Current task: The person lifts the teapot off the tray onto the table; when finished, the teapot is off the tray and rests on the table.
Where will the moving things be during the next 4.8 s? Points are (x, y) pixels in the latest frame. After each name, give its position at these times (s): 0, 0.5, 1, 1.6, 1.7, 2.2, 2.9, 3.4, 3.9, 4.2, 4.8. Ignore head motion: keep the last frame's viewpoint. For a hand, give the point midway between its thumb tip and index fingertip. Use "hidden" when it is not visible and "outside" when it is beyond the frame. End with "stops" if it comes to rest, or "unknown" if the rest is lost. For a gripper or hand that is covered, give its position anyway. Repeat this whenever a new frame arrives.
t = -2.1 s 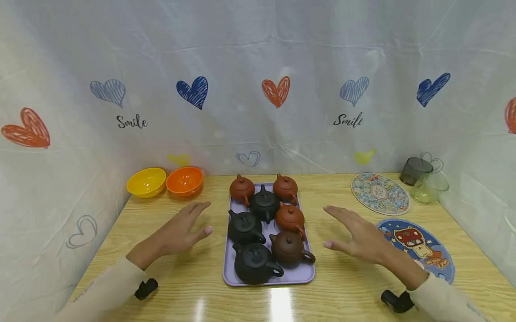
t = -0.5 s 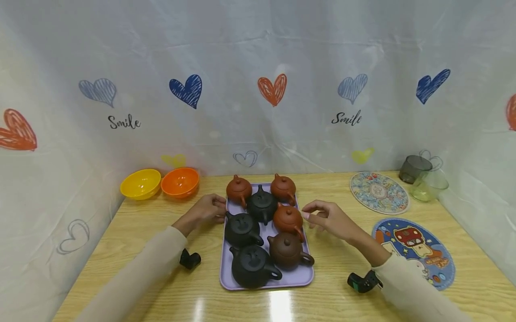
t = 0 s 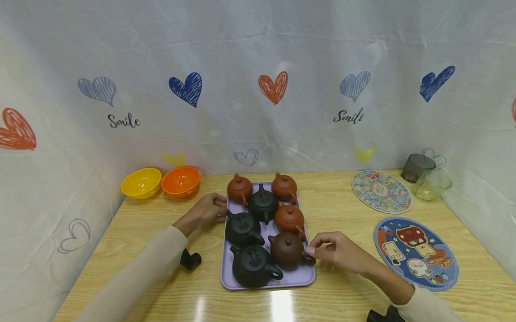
dark brown clay teapot: (287, 250) (286, 250) (288, 253) (305, 239) (308, 235) (316, 210) (320, 187) (317, 184) (310, 182) (309, 178) (309, 178)
right hand: (307, 253) (304, 262) (306, 259) (322, 242) (326, 237) (332, 209) (334, 187) (329, 183) (321, 180) (320, 177) (321, 175)

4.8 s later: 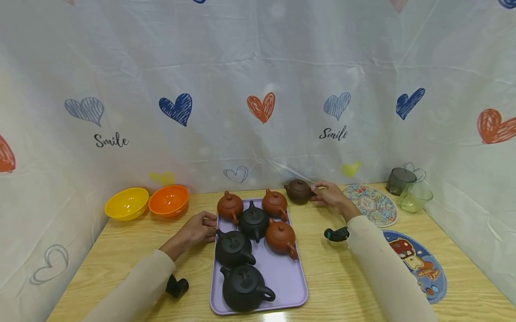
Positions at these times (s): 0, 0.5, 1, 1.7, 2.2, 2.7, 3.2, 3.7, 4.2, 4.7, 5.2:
right hand: (311, 188) (321, 184) (319, 197) (303, 234) (292, 249) (287, 252) (289, 248) (293, 251) (297, 249) (300, 247) (305, 240)

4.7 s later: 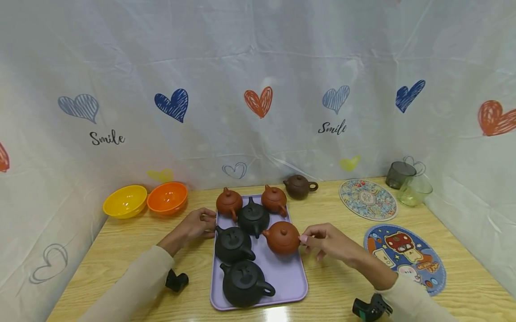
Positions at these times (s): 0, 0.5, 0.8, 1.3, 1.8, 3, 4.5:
red clay teapot: (283, 238) (288, 233) (294, 229) (303, 220) (308, 211) (305, 209) (304, 209)
right hand: (300, 243) (305, 236) (310, 230) (318, 220) (323, 210) (318, 208) (285, 259)

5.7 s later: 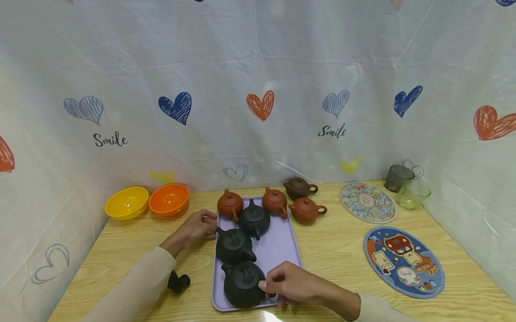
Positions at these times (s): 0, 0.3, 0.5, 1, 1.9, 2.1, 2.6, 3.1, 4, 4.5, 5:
black clay teapot: (244, 284) (245, 285) (245, 285) (255, 279) (290, 257) (296, 254) (307, 246) (312, 242) (316, 242) stops
right hand: (263, 292) (264, 293) (265, 293) (279, 285) (313, 261) (319, 257) (328, 248) (333, 245) (334, 242) (334, 238) (332, 222)

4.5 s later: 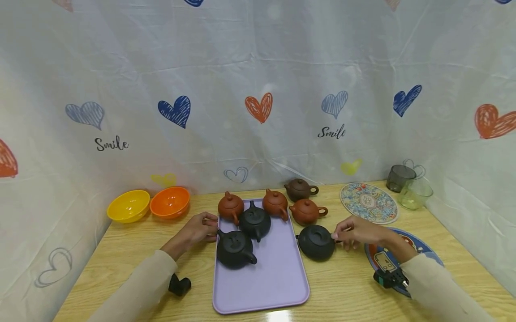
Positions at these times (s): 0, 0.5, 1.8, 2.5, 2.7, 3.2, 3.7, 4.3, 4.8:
black clay teapot: (235, 249) (235, 249) (234, 249) (242, 255) (249, 257) (274, 257) (299, 269) (319, 274) (327, 280)
right hand: (335, 239) (332, 223) (247, 260) (257, 261) (267, 261) (295, 261) (324, 271) (345, 274) (351, 278)

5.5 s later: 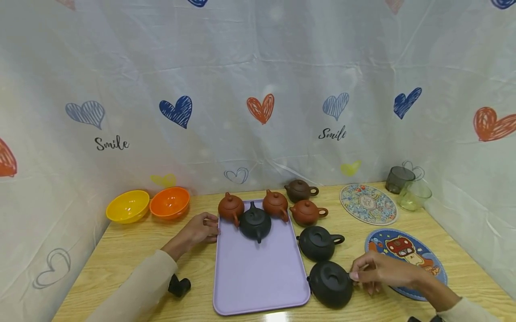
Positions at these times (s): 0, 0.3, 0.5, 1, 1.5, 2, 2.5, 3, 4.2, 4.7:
black clay teapot: (255, 223) (255, 223) (255, 223) (255, 223) (255, 223) (253, 223) (254, 223) (254, 223) (275, 208) (305, 197)
right hand: (354, 281) (353, 265) (345, 251) (295, 232) (262, 227) (256, 236) (258, 238) (259, 236) (291, 211) (324, 198)

